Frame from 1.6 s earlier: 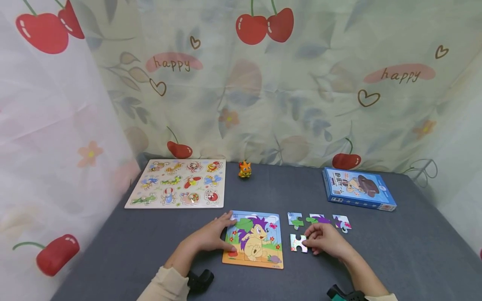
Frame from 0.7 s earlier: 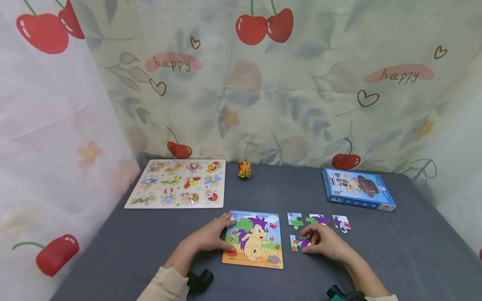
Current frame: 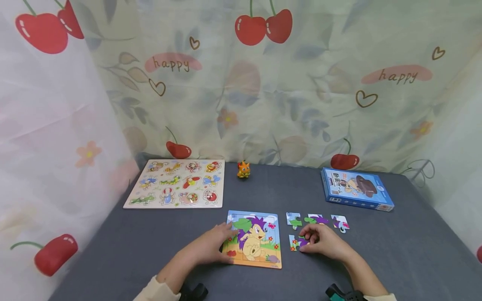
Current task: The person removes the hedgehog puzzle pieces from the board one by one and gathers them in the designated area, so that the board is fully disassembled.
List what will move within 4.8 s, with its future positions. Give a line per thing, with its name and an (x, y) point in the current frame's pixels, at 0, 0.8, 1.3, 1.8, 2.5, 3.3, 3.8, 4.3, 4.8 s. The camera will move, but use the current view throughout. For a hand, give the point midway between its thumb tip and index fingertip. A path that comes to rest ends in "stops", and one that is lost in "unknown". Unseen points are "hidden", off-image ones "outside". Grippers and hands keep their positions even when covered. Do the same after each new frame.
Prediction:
puzzle piece with hedgehog face: (253, 237) (253, 237) (253, 236) (252, 237) (259, 238) (296, 235) (316, 241) (325, 243) (324, 245)
left hand: (238, 244) (244, 257) stops
right hand: (297, 238) (265, 227) (252, 228) (251, 225) (258, 220) (294, 219) (311, 223) (319, 227) (317, 231)

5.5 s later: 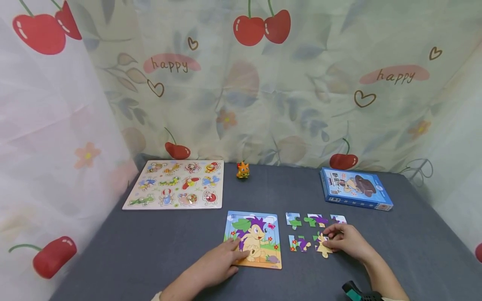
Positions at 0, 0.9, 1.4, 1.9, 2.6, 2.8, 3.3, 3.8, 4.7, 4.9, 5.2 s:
puzzle piece with sky and red flower: (270, 240) (270, 240) (270, 240) (270, 240) (271, 239) (269, 239) (269, 237) (268, 232) (308, 229) (320, 231) (333, 236)
left hand: (246, 259) (245, 259) (248, 256) (259, 256) (264, 260) stops
right hand: (319, 235) (321, 235) (307, 223) (279, 223) (264, 230) (264, 231) (266, 231) (268, 225) (309, 221) (320, 223) (332, 226)

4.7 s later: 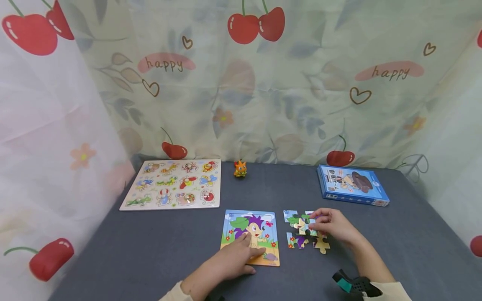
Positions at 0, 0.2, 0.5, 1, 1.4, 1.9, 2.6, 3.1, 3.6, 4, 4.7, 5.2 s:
puzzle piece with sky and red flower: (305, 227) (317, 228) (330, 233) (344, 238) stops
right hand: (307, 219) (317, 220) (330, 223) (341, 228) (342, 232) (344, 231) (342, 235) (342, 234) (327, 222) (296, 219) (255, 223) (236, 234)

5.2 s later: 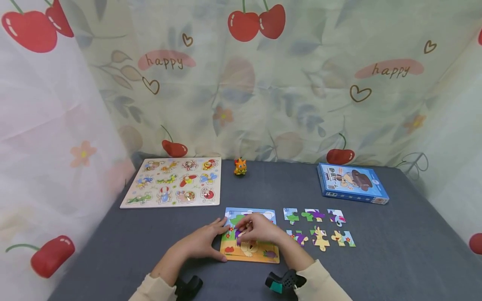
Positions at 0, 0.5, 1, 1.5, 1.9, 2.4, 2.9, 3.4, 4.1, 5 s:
corner puzzle piece with red apple: (232, 248) (232, 248) (232, 248) (233, 248) (232, 246) (246, 242) (270, 250) (293, 258) (301, 266) (301, 266)
right hand: (236, 232) (233, 237) (234, 237) (234, 235) (233, 232) (246, 229) (269, 234) (289, 240) (296, 249) (297, 251)

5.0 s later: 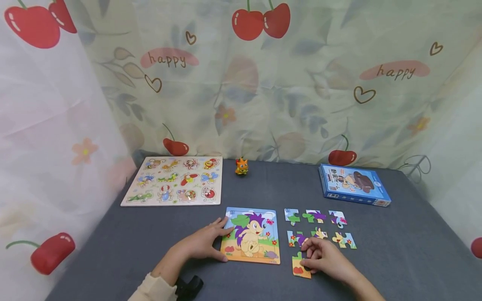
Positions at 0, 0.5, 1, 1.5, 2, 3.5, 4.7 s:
right hand: (297, 252) (304, 258) (301, 257) (302, 256) (302, 257) (254, 240) (254, 242)

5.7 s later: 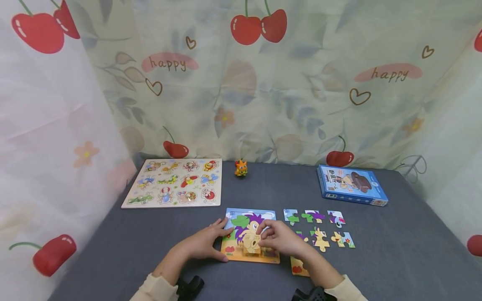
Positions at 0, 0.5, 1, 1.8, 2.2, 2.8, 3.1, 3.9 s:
puzzle piece with hedgehog belly and feet: (252, 244) (268, 243) (287, 245) (316, 251) (326, 259) (328, 267) stops
right hand: (256, 237) (271, 235) (290, 235) (316, 240) (326, 247) (328, 255) (326, 256) (327, 261)

